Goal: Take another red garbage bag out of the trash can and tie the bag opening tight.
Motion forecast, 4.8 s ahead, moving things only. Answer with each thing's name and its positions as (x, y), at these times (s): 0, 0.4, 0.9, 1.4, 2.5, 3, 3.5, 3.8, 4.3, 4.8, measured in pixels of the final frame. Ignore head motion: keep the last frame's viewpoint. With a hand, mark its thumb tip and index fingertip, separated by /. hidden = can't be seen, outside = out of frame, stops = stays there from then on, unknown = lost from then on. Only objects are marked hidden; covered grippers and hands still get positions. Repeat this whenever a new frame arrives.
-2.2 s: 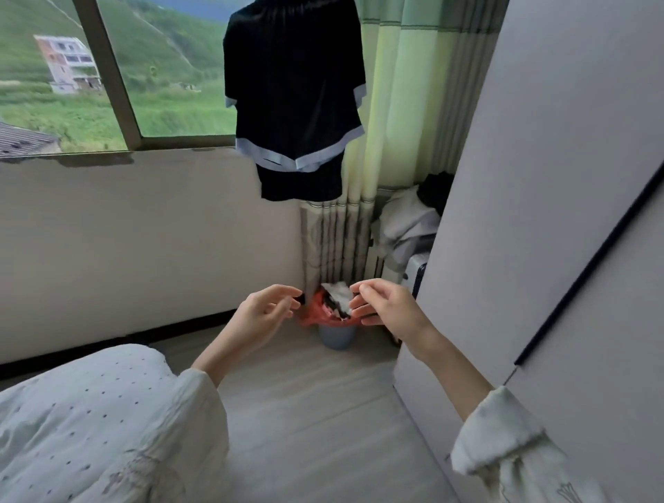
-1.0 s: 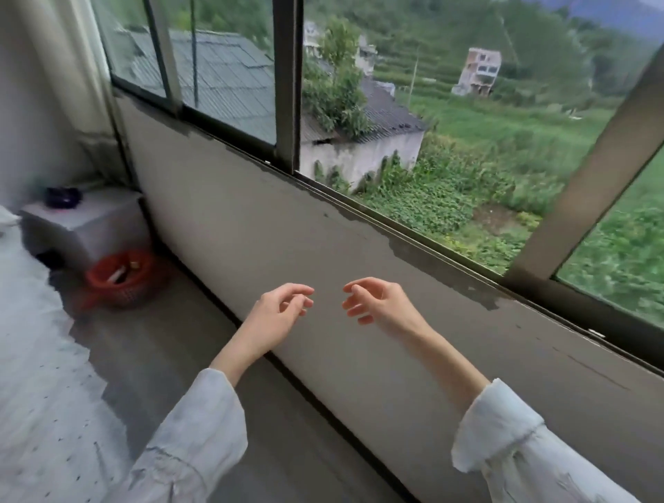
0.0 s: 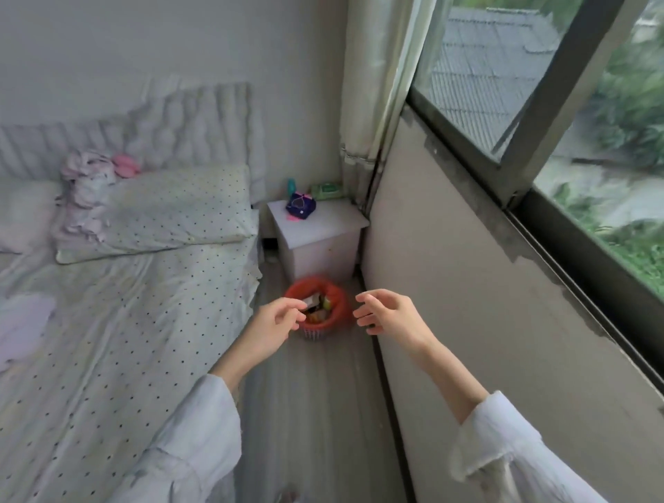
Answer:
left hand: (294, 309)/(309, 306) (298, 253)/(306, 250) (294, 303)/(296, 298) (287, 304)/(283, 307) (288, 303)/(276, 299) (294, 294)/(294, 293) (289, 277)/(291, 285) (297, 266)/(300, 271) (304, 265)/(307, 264) (308, 286)/(289, 270)
right hand: (366, 296)/(354, 301) (352, 238)/(344, 239) (341, 290)/(338, 292) (338, 298)/(345, 294) (344, 299)/(341, 305) (341, 291)/(342, 292) (338, 279)/(345, 283) (329, 273)/(328, 274) (326, 259)/(325, 258) (317, 288)/(336, 264)

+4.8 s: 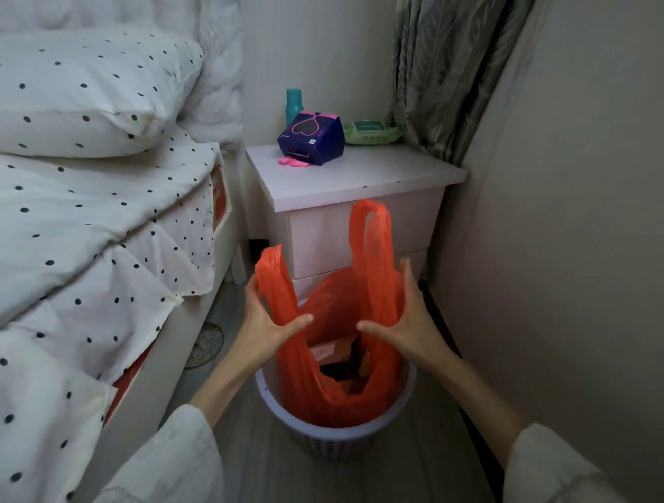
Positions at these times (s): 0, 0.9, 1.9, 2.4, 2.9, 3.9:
red plastic garbage bag: (337, 363) (313, 362) (333, 381) (359, 327) (405, 325) outside
left hand: (319, 316)/(266, 268) (288, 263)/(287, 263) (272, 373)/(269, 377) (288, 374)/(297, 366) (299, 269)/(317, 266) (394, 492)/(367, 430)
right hand: (351, 322)/(406, 252) (277, 308)/(270, 291) (313, 308)/(333, 317) (394, 214)/(392, 243) (462, 130)/(446, 171) (396, 389)/(382, 409)

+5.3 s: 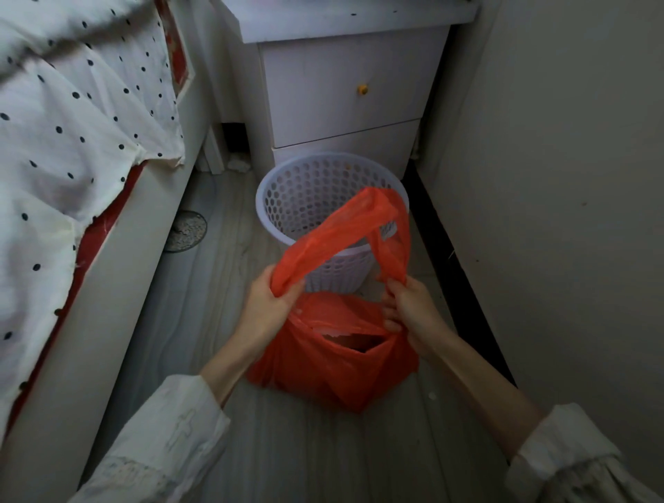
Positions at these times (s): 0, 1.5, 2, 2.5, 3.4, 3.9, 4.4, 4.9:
red plastic garbage bag: (334, 351) (331, 364) (327, 358) (326, 358) (346, 344) (350, 341) (342, 345) (342, 345)
left hand: (302, 276)/(300, 273) (336, 296)/(346, 315) (309, 266)/(284, 218) (315, 251)/(337, 275) (239, 303)/(234, 308) (273, 292)/(280, 284) (290, 268)/(307, 276) (283, 315)/(294, 294)
right hand: (386, 279)/(377, 280) (360, 292)/(357, 280) (375, 289)/(369, 280) (371, 274)/(362, 283) (458, 328)/(457, 317) (423, 281)/(405, 292) (365, 295)/(353, 290) (405, 295)/(400, 296)

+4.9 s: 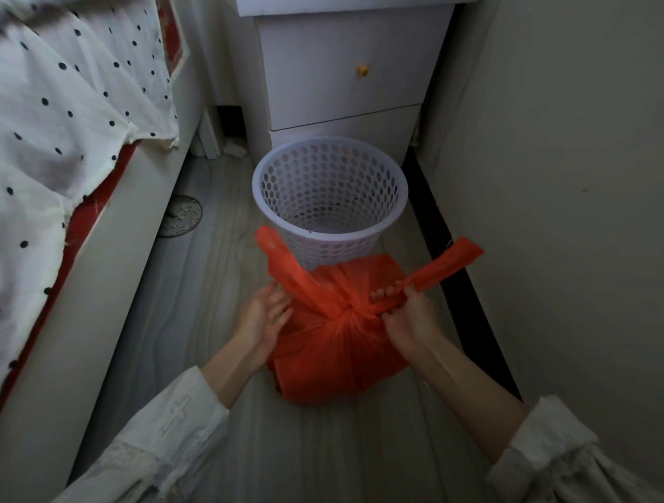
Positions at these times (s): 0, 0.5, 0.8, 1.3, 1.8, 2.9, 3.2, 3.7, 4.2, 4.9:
red plastic garbage bag: (337, 330) (336, 332) (330, 339) (336, 348) (323, 358) (336, 358) (334, 359) (331, 357) (333, 352) (328, 355)
left hand: (279, 300)/(290, 280) (269, 273)/(284, 284) (257, 283)/(271, 293) (289, 258)/(294, 272) (304, 230)/(310, 239) (325, 318)/(329, 313) (346, 338)/(345, 329) (349, 332)/(349, 335) (343, 317)/(343, 324) (334, 318)/(333, 316)
right hand: (402, 281)/(396, 282) (390, 278)/(380, 293) (395, 291)/(385, 305) (358, 294)/(348, 273) (305, 331)/(322, 335) (345, 337)/(334, 307) (342, 328)/(350, 322) (355, 322)/(350, 308) (396, 301)/(388, 297) (350, 311)/(349, 306)

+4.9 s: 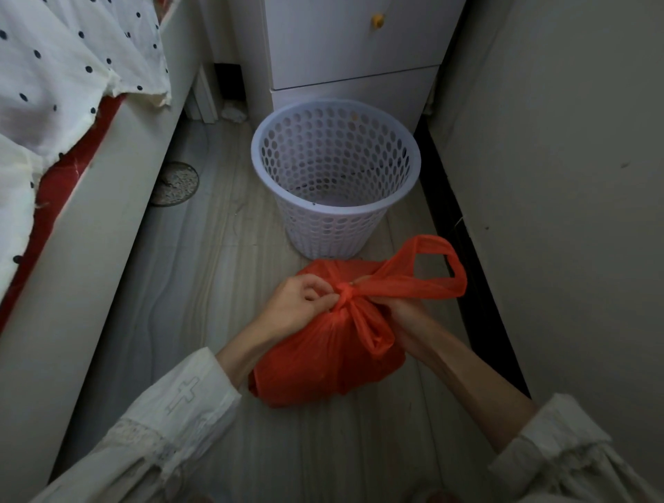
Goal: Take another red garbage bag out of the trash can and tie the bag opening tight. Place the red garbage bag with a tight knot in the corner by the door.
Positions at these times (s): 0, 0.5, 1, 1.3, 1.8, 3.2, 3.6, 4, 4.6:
red plastic garbage bag: (330, 335) (330, 336) (328, 334) (328, 332) (323, 330) (377, 259) hidden hidden hidden
left hand: (336, 297)/(336, 295) (344, 297)/(338, 291) (333, 289)/(343, 283) (331, 289)/(339, 275) (323, 273)/(333, 258) (316, 271)/(318, 260) unknown
right hand: (355, 291)/(354, 285) (353, 292)/(353, 283) (358, 307)/(352, 274) (373, 266)/(365, 280) (371, 266)/(363, 273) (392, 250)/(378, 265) unknown

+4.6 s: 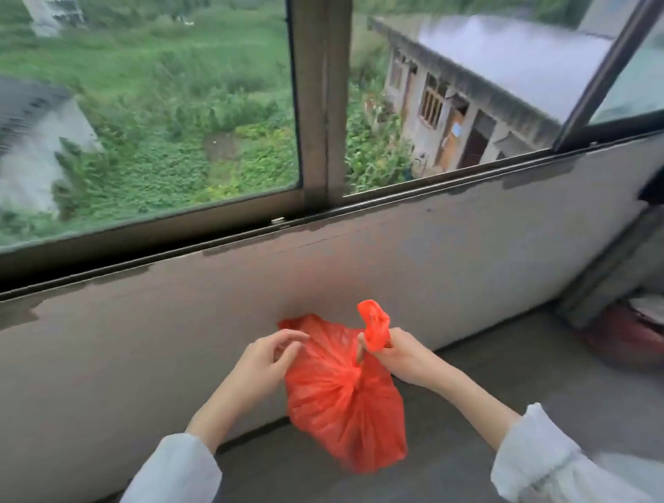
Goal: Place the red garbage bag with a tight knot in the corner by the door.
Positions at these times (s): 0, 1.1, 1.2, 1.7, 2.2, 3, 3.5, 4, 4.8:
red plastic garbage bag: (345, 392) outside outside outside hidden hidden hidden hidden hidden
left hand: (300, 345)/(315, 341) outside outside outside unknown
right hand: (361, 337)/(358, 364) outside outside outside unknown

